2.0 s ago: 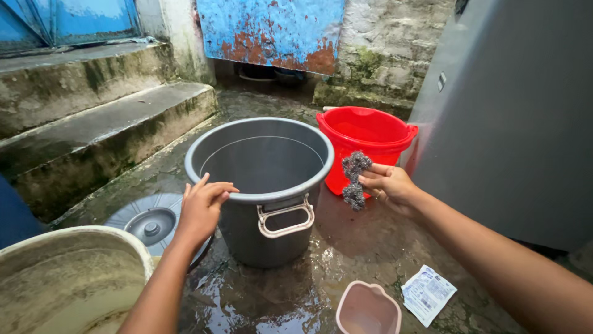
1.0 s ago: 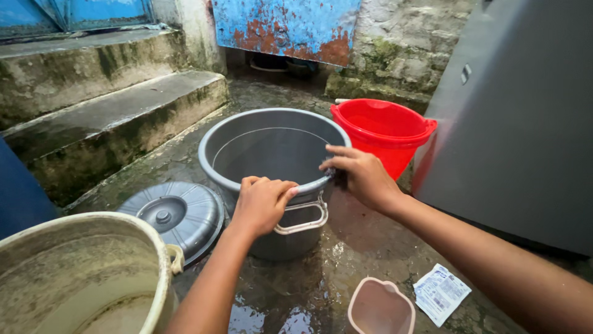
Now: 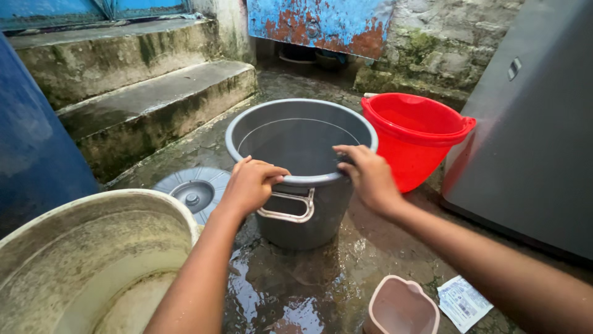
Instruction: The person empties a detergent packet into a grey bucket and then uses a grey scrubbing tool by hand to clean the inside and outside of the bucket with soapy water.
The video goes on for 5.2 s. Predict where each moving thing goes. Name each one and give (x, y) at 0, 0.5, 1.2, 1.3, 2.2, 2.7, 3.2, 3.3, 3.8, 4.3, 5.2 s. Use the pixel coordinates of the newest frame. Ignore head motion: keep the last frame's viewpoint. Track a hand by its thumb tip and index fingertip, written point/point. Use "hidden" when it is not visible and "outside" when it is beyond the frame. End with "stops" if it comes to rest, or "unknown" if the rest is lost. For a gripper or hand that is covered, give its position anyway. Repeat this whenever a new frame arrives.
grey steel wool scrubber: (347, 161) (351, 162) (363, 156) (351, 161) (310, 180) (353, 167) (376, 162) (365, 166) (372, 164) (337, 187) (380, 178)
left hand: (281, 178)/(288, 175) (277, 182)/(285, 178) (289, 184)/(294, 180) (279, 177)/(284, 173) (265, 179)/(272, 179) (273, 177)/(264, 163) (274, 180)/(274, 170) (275, 181)/(275, 169) (278, 180)/(279, 178) (255, 160)/(251, 151) (331, 193)/(323, 191)
right hand: (342, 165)/(338, 149) (354, 166)/(343, 150) (363, 160)/(361, 142) (348, 164)/(348, 146) (314, 190)/(306, 175) (360, 173)/(349, 160) (380, 166)/(367, 154) (369, 169)/(360, 158) (375, 170)/(366, 158) (339, 197)/(335, 178) (379, 178)/(381, 168)

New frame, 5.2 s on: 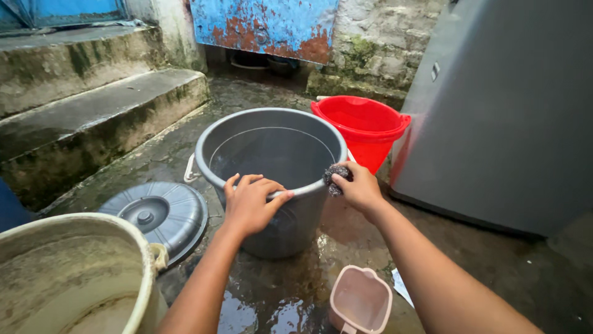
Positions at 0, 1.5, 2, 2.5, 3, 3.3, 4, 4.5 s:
grey plastic bucket: (271, 180) (272, 179) (274, 175) (274, 175) (277, 173) (278, 176) (280, 172) (284, 177)
grey steel wool scrubber: (337, 178) (301, 178) (299, 185) (297, 184) (319, 172) (317, 175) (349, 162) (315, 188)
left hand: (292, 197)/(284, 195) (294, 196)/(285, 191) (291, 197)/(285, 191) (289, 197)/(283, 191) (284, 195)/(281, 187) (283, 195)/(279, 190) (276, 193)/(269, 196) (249, 186)/(212, 167)
right hand: (336, 178)/(337, 168) (300, 180)/(295, 167) (309, 188)/(299, 176) (309, 189)/(294, 176) (326, 179)/(313, 166) (330, 180)/(314, 167) (357, 171)/(341, 156) (330, 192)/(307, 181)

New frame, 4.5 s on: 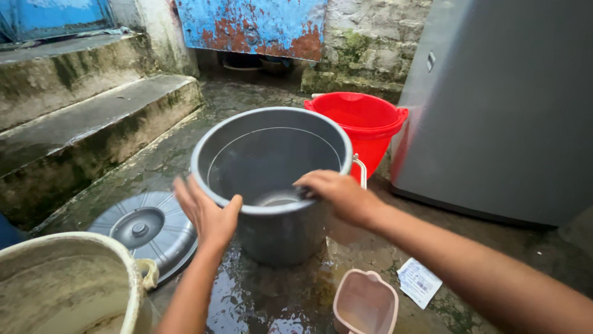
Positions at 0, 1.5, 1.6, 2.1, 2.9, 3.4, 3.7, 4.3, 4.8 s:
grey plastic bucket: (273, 183) (293, 198) (295, 198) (260, 197) (272, 186) (267, 186) (257, 184) (256, 184) (264, 184)
grey steel wool scrubber: (306, 192) (339, 239) (338, 239) (300, 258) (285, 249) (246, 262) (295, 231) (283, 237) (270, 244)
left hand: (238, 194)/(197, 176) (248, 265)/(241, 263) (246, 266)/(230, 262) (239, 266)/(231, 286) (219, 243)/(215, 248) (226, 254)/(232, 263) (225, 258)/(231, 259) (228, 260)/(233, 260) (242, 268)/(250, 271)
right hand: (321, 195)/(298, 185) (339, 249)/(331, 242) (338, 242)/(335, 240) (310, 262)/(300, 256) (296, 253)/(288, 244) (251, 264)/(250, 252) (297, 236)/(295, 236) (282, 240)/(279, 239) (268, 246)/(266, 246)

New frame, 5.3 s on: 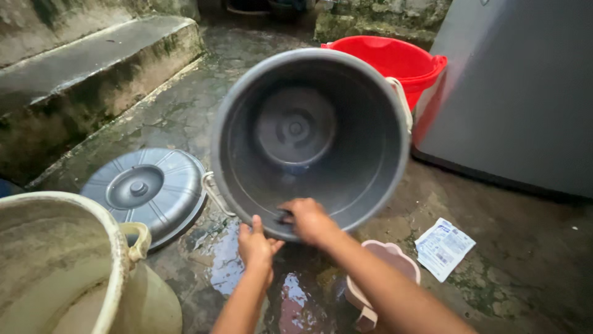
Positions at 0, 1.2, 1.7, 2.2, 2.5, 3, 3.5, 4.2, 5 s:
grey plastic bucket: (309, 144) (254, 158) (280, 139) (253, 138) (265, 129) (281, 124) (290, 135) (304, 137) (292, 152)
grey steel wool scrubber: (287, 217) (315, 196) (325, 196) (304, 197) (312, 190) (308, 193) (295, 204) (270, 201) (298, 214)
left hand: (254, 218)/(257, 217) (214, 224)/(204, 237) (230, 211)/(202, 202) (234, 218)/(229, 227) (245, 210)/(238, 214) (251, 190)/(248, 206) (257, 212)/(257, 209) (254, 206)/(261, 205) (231, 219)/(232, 219)
right hand: (292, 222)/(284, 212) (315, 198)/(314, 195) (324, 201)/(322, 199) (311, 200)/(306, 196) (316, 195)/(312, 190) (318, 197)/(308, 184) (295, 212)/(297, 207) (270, 205)/(270, 194) (301, 215)/(298, 212)

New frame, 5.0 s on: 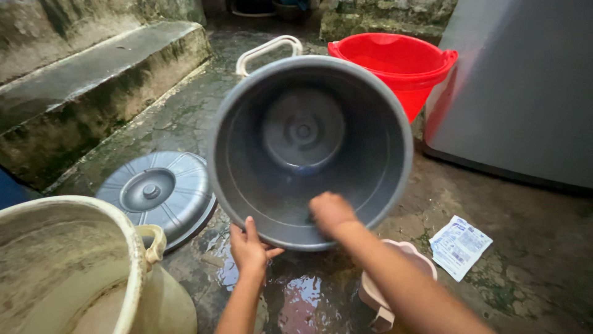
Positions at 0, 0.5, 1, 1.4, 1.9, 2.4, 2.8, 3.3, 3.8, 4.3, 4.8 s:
grey plastic bucket: (309, 151) (307, 161) (334, 150) (287, 139) (287, 128) (318, 139) (283, 135) (292, 136) (300, 137) (309, 168) (287, 123)
grey steel wool scrubber: (316, 214) (275, 227) (313, 217) (332, 193) (284, 206) (331, 209) (325, 195) (301, 212) (326, 201) (357, 196) (286, 199)
left hand: (250, 219)/(251, 219) (252, 230)/(249, 230) (280, 217)/(278, 221) (255, 216)/(248, 228) (276, 212)/(269, 214) (266, 211)/(266, 225) (264, 215)/(268, 223) (263, 214)/(249, 227) (279, 219)/(293, 227) (227, 210)/(220, 219) (265, 203)/(259, 221)
right hand: (319, 215)/(316, 212) (282, 232)/(275, 224) (320, 221)/(314, 214) (336, 198)/(330, 194) (284, 212)/(282, 205) (333, 216)/(329, 210) (330, 206)/(322, 199) (302, 217)/(299, 212) (333, 207)/(329, 202) (362, 202)/(354, 199) (291, 202)/(287, 193)

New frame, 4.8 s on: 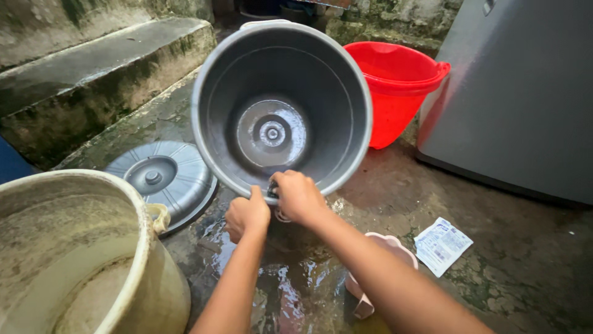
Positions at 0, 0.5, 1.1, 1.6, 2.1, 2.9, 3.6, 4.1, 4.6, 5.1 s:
grey plastic bucket: (281, 117) (291, 122) (293, 124) (256, 114) (277, 108) (292, 127) (276, 124) (284, 122) (278, 129) (267, 132)
grey steel wool scrubber: (274, 187) (310, 188) (312, 195) (314, 165) (305, 178) (339, 181) (325, 187) (317, 198) (268, 212) (308, 198)
left hand: (254, 190)/(248, 208) (253, 186)/(252, 189) (256, 187)/(255, 189) (249, 185)/(251, 188) (267, 176)/(271, 186) (267, 196)/(256, 192) (267, 202)/(259, 200) (251, 188)/(239, 197) (250, 204)/(257, 213) (242, 203)/(260, 213)
right hand: (279, 191)/(276, 182) (307, 197)/(308, 193) (315, 196)/(311, 187) (316, 172)/(317, 163) (296, 192)/(297, 171) (346, 191)/(334, 181) (320, 196)/(321, 186) (324, 208)/(315, 198) (262, 217)/(256, 199) (305, 201)/(302, 192)

